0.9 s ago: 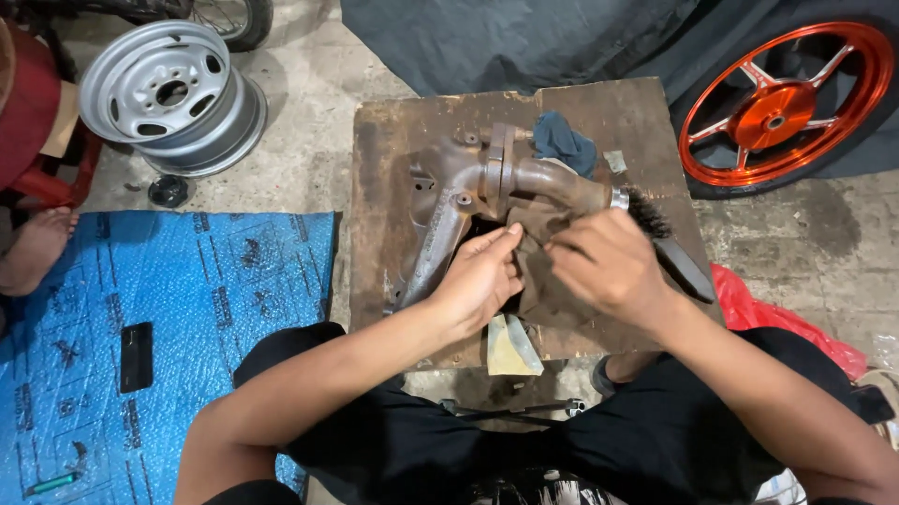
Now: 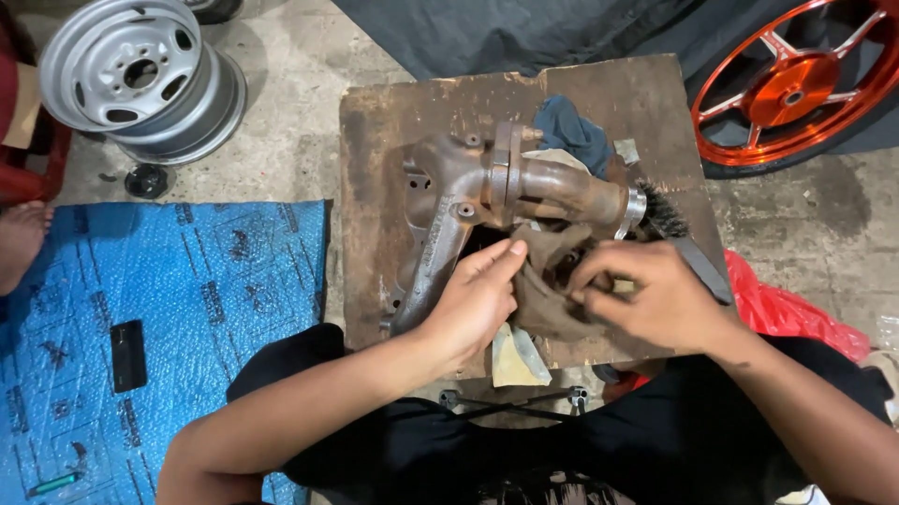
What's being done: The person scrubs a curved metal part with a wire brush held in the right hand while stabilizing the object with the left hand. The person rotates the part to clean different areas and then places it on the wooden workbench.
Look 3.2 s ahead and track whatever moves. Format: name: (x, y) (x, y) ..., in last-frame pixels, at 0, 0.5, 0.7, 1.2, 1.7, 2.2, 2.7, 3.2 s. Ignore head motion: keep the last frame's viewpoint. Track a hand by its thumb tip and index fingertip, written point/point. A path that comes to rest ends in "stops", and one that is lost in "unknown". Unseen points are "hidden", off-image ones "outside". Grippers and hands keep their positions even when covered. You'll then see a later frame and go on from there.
rusty curved metal exhaust manifold: (471, 196) (471, 196) (471, 196) (471, 195) (469, 192) (476, 183) (484, 181) (486, 181)
brown rag: (551, 278) (575, 241) (577, 244) (556, 276) stops
left hand: (530, 233)/(549, 241) (587, 306)/(588, 292) (589, 317)/(582, 292) (521, 323)/(505, 320) (511, 278)/(507, 272) (516, 219)/(520, 193) (519, 220)/(526, 187) (522, 218)/(527, 185)
right hand: (578, 293)/(573, 289) (601, 259)/(608, 244) (613, 251)/(618, 239) (629, 212)/(624, 184) (613, 195)/(611, 175) (593, 185)/(593, 179) (594, 170)/(584, 171) (591, 181)/(579, 175)

